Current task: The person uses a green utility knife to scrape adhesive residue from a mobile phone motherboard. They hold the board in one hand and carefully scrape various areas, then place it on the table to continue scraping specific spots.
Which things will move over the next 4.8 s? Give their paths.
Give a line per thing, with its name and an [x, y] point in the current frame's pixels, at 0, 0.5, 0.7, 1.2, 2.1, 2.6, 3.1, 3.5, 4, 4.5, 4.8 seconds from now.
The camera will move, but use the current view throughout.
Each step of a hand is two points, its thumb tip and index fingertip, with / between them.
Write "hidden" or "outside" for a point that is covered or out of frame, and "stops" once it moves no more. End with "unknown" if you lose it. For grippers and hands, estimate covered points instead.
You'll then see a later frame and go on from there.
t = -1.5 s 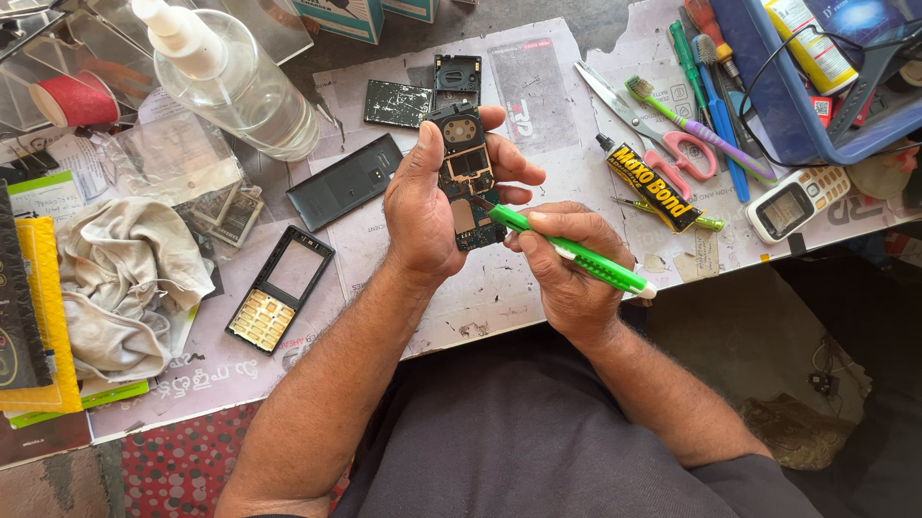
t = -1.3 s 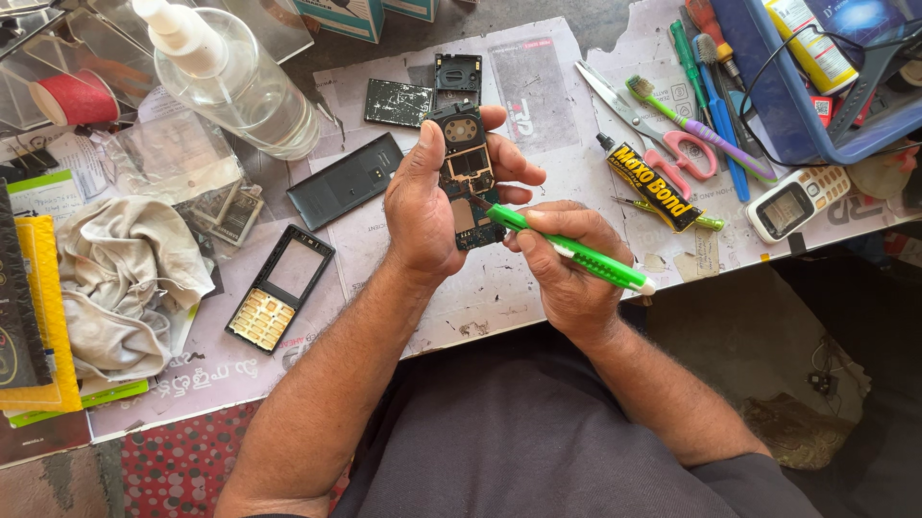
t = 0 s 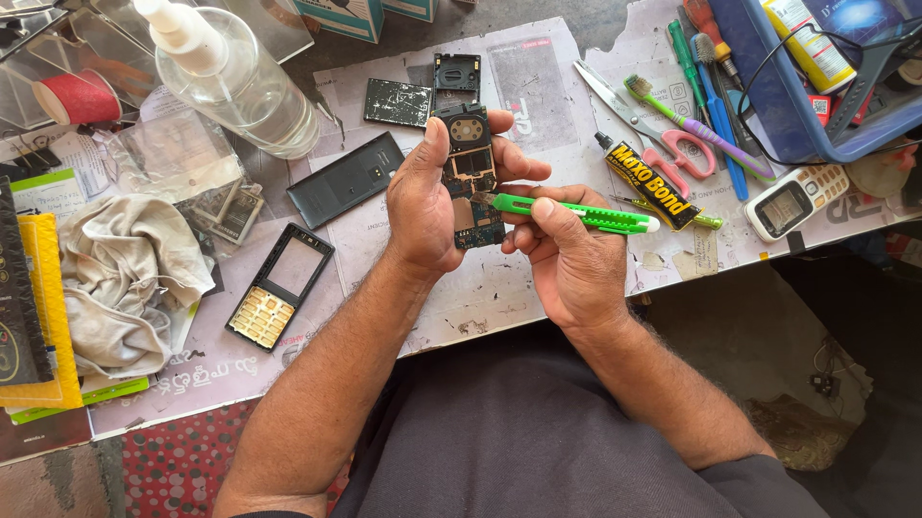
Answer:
green utility knife: [572, 214] [571, 258] [564, 265] [568, 221] [570, 250] [569, 223] [572, 245] [573, 256] [580, 232] [567, 216] [566, 214]
right hand: [546, 207]/[538, 199] [530, 239]/[536, 227] [523, 247]/[534, 233] [544, 213]/[538, 208] [530, 236]/[537, 225] [543, 217]/[539, 211] [532, 231]/[535, 221] [519, 238]/[520, 226] [525, 226]/[526, 210] [531, 210]/[527, 204] [530, 208]/[525, 202]

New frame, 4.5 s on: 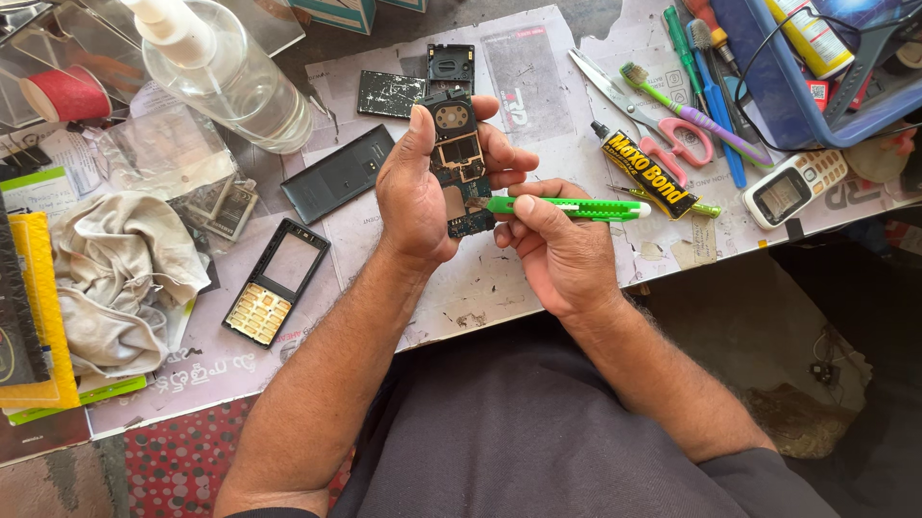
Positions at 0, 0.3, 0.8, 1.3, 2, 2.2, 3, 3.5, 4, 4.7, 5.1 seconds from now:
green utility knife: [565, 207] [563, 206] [560, 207] [570, 232] [571, 217] [566, 256] [533, 239] [567, 136] [448, 119] [569, 261] [564, 271]
phone motherboard: [460, 165] [459, 164] [460, 165] [464, 165] [467, 165] [459, 159] [405, 145] [353, 142] [361, 203] [446, 253] [446, 260]
small metal shield cover: [452, 203] [452, 201] [452, 201] [457, 203] [461, 203] [456, 195] hidden hidden hidden [453, 227] [452, 236]
left hand: [406, 109]/[488, 104] [405, 109]/[487, 101] [406, 107]/[489, 105] [408, 107]/[498, 102] [415, 111]/[496, 106] [407, 107]/[476, 91] [356, 128]/[408, 104] [331, 137]/[363, 121] [378, 189]/[391, 191] [436, 220]/[458, 209] [437, 231]/[451, 211]
right hand: [529, 202]/[524, 196] [527, 200]/[523, 194] [530, 200]/[522, 198] [518, 219]/[521, 201] [529, 212]/[524, 198] [509, 234]/[522, 221] [483, 211]/[505, 182] [471, 125]/[516, 79] [411, 87]/[411, 83] [526, 245]/[514, 221] [522, 254]/[507, 228]

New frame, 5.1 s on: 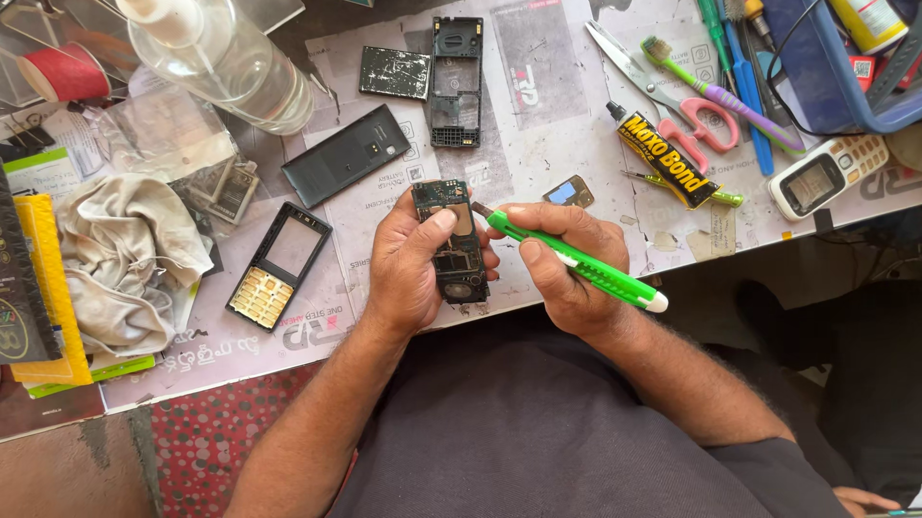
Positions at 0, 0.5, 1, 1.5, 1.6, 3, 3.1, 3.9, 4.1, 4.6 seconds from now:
green utility knife: [573, 259] [561, 277] [556, 286] [552, 278] [551, 275] [550, 248] [550, 246] [552, 227] [550, 240] [550, 218]
phone motherboard: [452, 243] [443, 245] [433, 247] [424, 251] [425, 252] [428, 257] [428, 256] [433, 246] stops
small metal shield cover: [460, 219] [445, 221] [430, 223] [417, 226] [417, 227] [421, 238] [422, 236] [429, 222] stops
left hand: [443, 214]/[459, 193] [410, 197]/[453, 200] [396, 192]/[444, 220] [385, 201]/[433, 221] [385, 201]/[432, 219] [385, 199]/[428, 237] [385, 198]/[429, 237] [394, 181]/[440, 218] stops
right hand: [529, 240]/[515, 213] [513, 256]/[500, 228] [498, 265]/[491, 235] [492, 261]/[486, 232] [490, 260]/[485, 230] [495, 241]/[484, 226] [494, 241]/[485, 224] [506, 223]/[494, 208] [498, 230]/[491, 212] [509, 214]/[495, 206]

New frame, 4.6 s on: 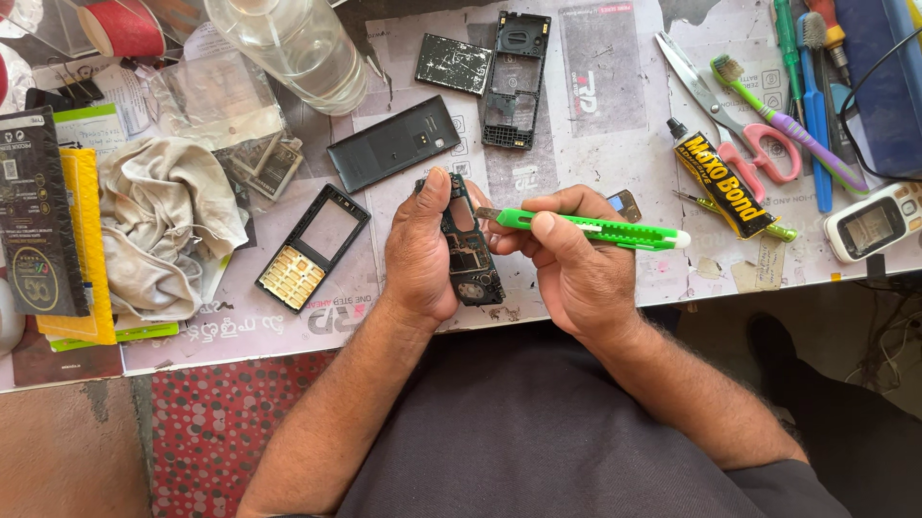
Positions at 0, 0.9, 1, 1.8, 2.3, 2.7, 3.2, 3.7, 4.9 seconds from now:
green utility knife: [588, 229] [595, 222] [623, 225] [656, 166] [615, 228] [587, 277] [577, 267] [580, 233] [584, 221]
phone motherboard: [465, 240] [470, 237] [471, 236] [496, 174] [448, 156] [461, 171] [461, 173] [463, 175] [470, 180]
small metal shield cover: [462, 214] [469, 211] [469, 210] [536, 181] [465, 189] [463, 210] [462, 214] [461, 216] [467, 221]
left hand: [428, 172]/[470, 213] [433, 168]/[477, 204] [428, 167]/[482, 202] [429, 137]/[497, 154] [411, 111]/[462, 110] [415, 123]/[476, 131] [410, 128]/[480, 143] [411, 126]/[480, 145] [420, 133]/[491, 149]
right hand: [546, 221]/[533, 210] [562, 210]/[549, 199] [576, 209]/[569, 182] [577, 171]/[601, 137] [575, 192]/[573, 168] [541, 259]/[541, 231] [524, 253]/[533, 232] [544, 232]/[538, 213] [550, 222]/[542, 202]

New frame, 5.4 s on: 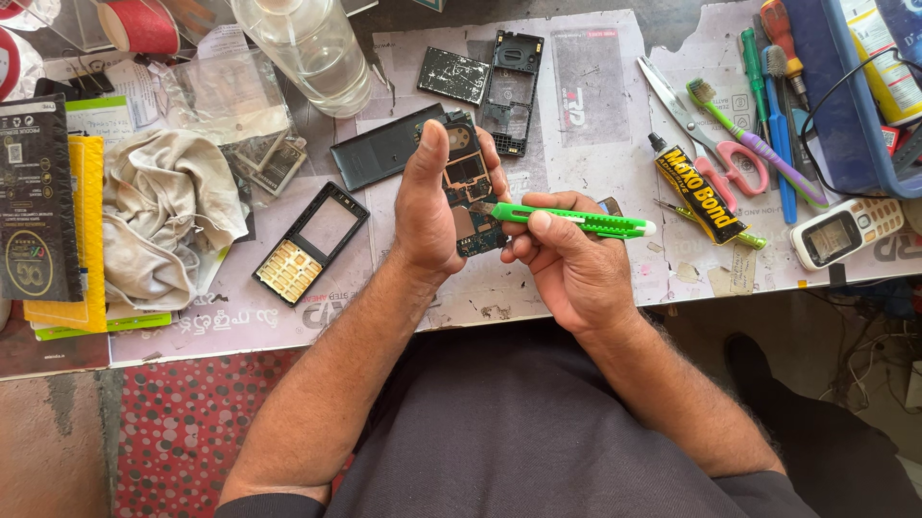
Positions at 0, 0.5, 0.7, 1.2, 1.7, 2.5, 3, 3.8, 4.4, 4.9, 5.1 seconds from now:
green utility knife: [569, 220] [574, 223] [578, 258] [573, 236] [573, 231] [570, 278] [579, 247] [576, 242] [580, 261] [581, 234] [580, 227]
right hand: [544, 220]/[533, 202] [545, 223]/[534, 204] [531, 247]/[531, 224] [540, 233]/[532, 214] [549, 227]/[536, 211] [524, 256]/[532, 239] [543, 243]/[538, 230] [541, 236]/[535, 218] [535, 250]/[540, 225] [550, 229]/[541, 212] [551, 223]/[540, 209]

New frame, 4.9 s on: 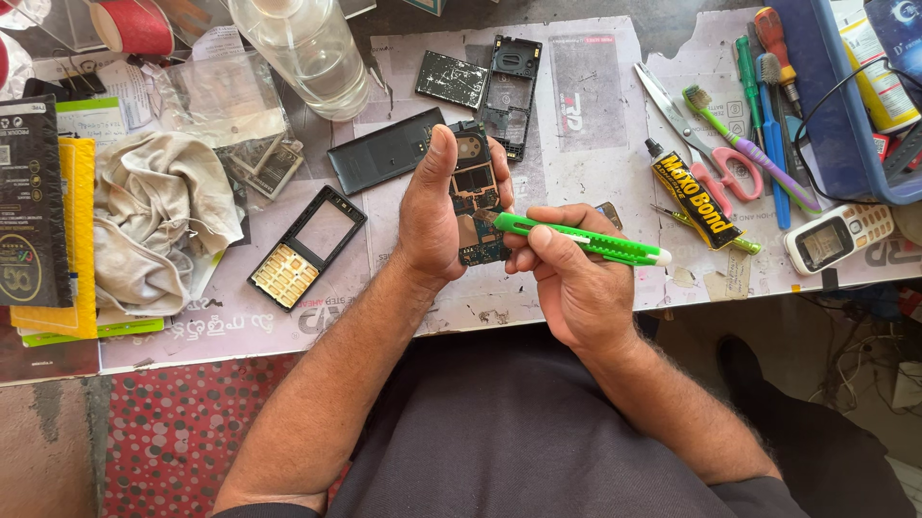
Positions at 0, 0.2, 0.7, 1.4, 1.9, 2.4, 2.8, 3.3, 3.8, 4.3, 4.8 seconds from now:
green utility knife: [579, 239] [578, 232] [574, 227] [581, 256] [618, 263] [681, 279] [622, 207] [610, 152] stops
phone motherboard: [474, 193] [475, 193] [479, 193] [466, 184] [470, 182] [540, 140] [468, 190] [453, 222] [463, 210] [467, 242] [467, 242]
small metal shield cover: [467, 230] [467, 231] [468, 231] [460, 223] [467, 222] [505, 243] [537, 261] [537, 261] hidden hidden hidden
left hand: [429, 133]/[498, 171] [429, 133]/[496, 171] [431, 133]/[498, 172] [407, 124]/[486, 163] [408, 128]/[487, 158] [543, 146]/[533, 152] [392, 94]/[475, 153] [393, 137]/[480, 183] [435, 143]/[496, 171] [385, 247]/[342, 203] [385, 247]/[353, 206]
right hand: [547, 233]/[538, 216] [548, 227]/[536, 213] [551, 220]/[537, 211] [541, 249]/[534, 233] [579, 246]/[576, 219] [633, 266]/[645, 226] [596, 190]/[587, 171] [572, 221]/[573, 195] [479, 274]/[487, 258] [503, 291]/[502, 288] [446, 301]/[463, 291]

